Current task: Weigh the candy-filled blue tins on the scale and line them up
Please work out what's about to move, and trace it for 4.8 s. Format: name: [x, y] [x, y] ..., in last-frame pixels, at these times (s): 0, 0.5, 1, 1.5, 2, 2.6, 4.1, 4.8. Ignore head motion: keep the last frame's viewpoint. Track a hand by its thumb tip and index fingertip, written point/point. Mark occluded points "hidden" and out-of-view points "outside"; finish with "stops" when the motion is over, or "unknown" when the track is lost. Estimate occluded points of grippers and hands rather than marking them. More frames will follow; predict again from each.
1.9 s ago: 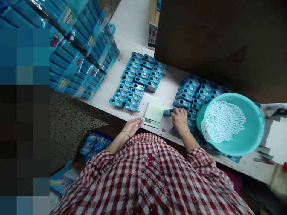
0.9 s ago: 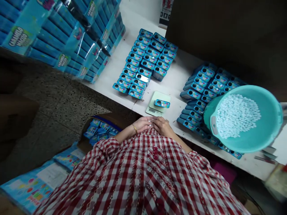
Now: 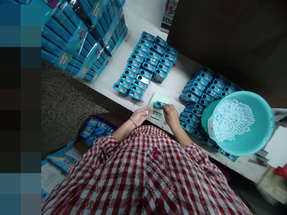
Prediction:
handful of white candies: [147, 112] [146, 116] [145, 119] [145, 122] [145, 125] [144, 120] hidden hidden
left hand: [149, 114]/[151, 109] [150, 123]/[154, 117] [151, 124]/[155, 119] [148, 117]/[152, 116] [147, 114]/[154, 118] [145, 114]/[149, 114] [158, 100]/[161, 96] [155, 103]/[159, 104]
right hand: [163, 108]/[160, 106] [151, 125]/[148, 121] [159, 119]/[157, 119] [155, 117]/[152, 114] [150, 125]/[148, 124] [163, 107]/[161, 106] [172, 115]/[171, 110] [171, 114]/[171, 109]

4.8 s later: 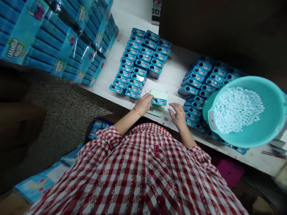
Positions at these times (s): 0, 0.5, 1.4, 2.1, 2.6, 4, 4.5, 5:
blue candy tin: [159, 102] [158, 100] [153, 75] stops
blue candy tin: [190, 90] [190, 90] [184, 91] [159, 101] stops
handful of white candies: hidden hidden hidden hidden hidden [156, 115] [142, 112] [134, 112]
left hand: [151, 100]/[155, 100] [137, 103]/[140, 102] [141, 105]/[144, 105] [140, 105]/[143, 105] [153, 100]/[156, 101] [160, 110]/[160, 110] [144, 107]/[147, 108] [135, 106]/[137, 106]
right hand: [168, 109]/[168, 104] [160, 104]/[159, 97] [184, 93]/[184, 92] [173, 106]/[173, 103] [219, 112]/[226, 106] [159, 113]/[156, 114] [157, 101]/[154, 102] [164, 102]/[162, 102]

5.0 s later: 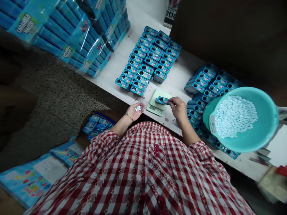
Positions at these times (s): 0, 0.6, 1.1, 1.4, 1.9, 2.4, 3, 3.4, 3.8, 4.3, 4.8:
handful of white candies: [138, 108] [145, 111] [142, 118] [143, 115] [139, 113] [138, 113] [136, 112] [137, 110] hidden hidden hidden
left hand: [139, 103]/[142, 103] [145, 105]/[151, 106] [145, 112]/[149, 113] [146, 109]/[151, 110] [141, 108]/[146, 108] [140, 107]/[141, 110] [137, 106]/[138, 108] [139, 110]/[139, 107] [157, 104]/[158, 103] [136, 100]/[135, 100] [145, 104]/[147, 102]
right hand: [169, 102]/[167, 102] [154, 111]/[151, 108] [148, 118]/[144, 117] [164, 102]/[161, 101] [172, 100]/[170, 100] [165, 100]/[163, 100] [178, 98]/[175, 98] [175, 101]/[175, 98] [174, 104]/[174, 100] [168, 107]/[172, 97] [165, 104]/[165, 98]

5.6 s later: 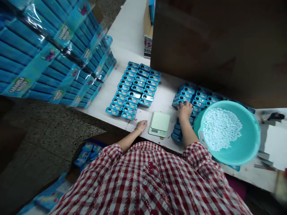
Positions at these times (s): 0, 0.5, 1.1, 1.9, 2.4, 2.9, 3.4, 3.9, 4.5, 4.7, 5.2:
blue candy tin: [178, 105] [162, 124] stops
handful of white candies: hidden hidden hidden hidden hidden [184, 143] [159, 147] [146, 139] [143, 142] stops
left hand: [148, 123]/[150, 122] [145, 132]/[145, 129] [147, 148]/[151, 140] [137, 138]/[138, 134] [154, 140]/[154, 137] [176, 133]/[183, 138] [164, 141]/[164, 142] [147, 135]/[149, 134] [144, 137]/[146, 136] stops
right hand: [178, 105]/[177, 104] [165, 126]/[162, 126] [149, 149]/[146, 147] [201, 133]/[203, 126] [202, 134]/[199, 131] [189, 143]/[184, 140] [162, 150]/[159, 150] [176, 132]/[174, 130] [175, 145]/[172, 142] [178, 148]/[173, 143] [168, 138]/[164, 136]

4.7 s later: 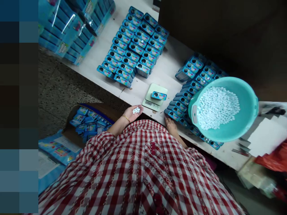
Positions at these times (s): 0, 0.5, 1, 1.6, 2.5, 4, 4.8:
handful of white candies: [136, 110] [135, 111] [141, 112] [147, 111] [137, 110] [146, 110] [129, 111]
left hand: [138, 106]/[140, 105] [137, 107]/[139, 106] [144, 108]/[148, 105] [150, 107]/[153, 105] [139, 106]/[142, 104] [148, 105]/[151, 104] [131, 109]/[133, 102]
right hand: [168, 123]/[164, 118] [160, 109]/[157, 107] [145, 115]/[141, 109] [153, 110]/[150, 108] [162, 118]/[160, 113] [150, 109]/[149, 109] [173, 100]/[171, 98]

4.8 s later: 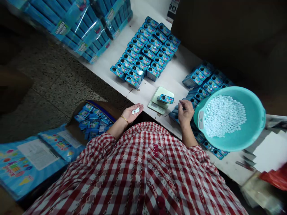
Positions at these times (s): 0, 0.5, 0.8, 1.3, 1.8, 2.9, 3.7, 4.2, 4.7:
blue candy tin: [166, 99] [166, 99] [166, 99] [156, 86] [150, 77] stops
blue candy tin: [193, 79] [193, 79] [193, 79] [193, 79] [191, 79] [164, 97] stops
handful of white candies: [136, 110] [149, 117] [149, 110] [135, 111] [136, 108] [140, 116] [150, 109] [149, 110] hidden
left hand: [137, 109]/[140, 103] [153, 116]/[158, 109] [153, 110]/[157, 104] [138, 110]/[140, 104] [138, 108]/[141, 102] [142, 108]/[149, 108] [150, 105]/[154, 106] [148, 104]/[154, 105] [142, 106]/[150, 107]
right hand: [180, 104]/[178, 102] [154, 116]/[152, 115] [162, 104]/[160, 104] [157, 91]/[158, 85] [190, 79]/[189, 77] [143, 117]/[141, 116] [157, 106]/[154, 104] [157, 103]/[154, 101] [146, 117]/[143, 116]

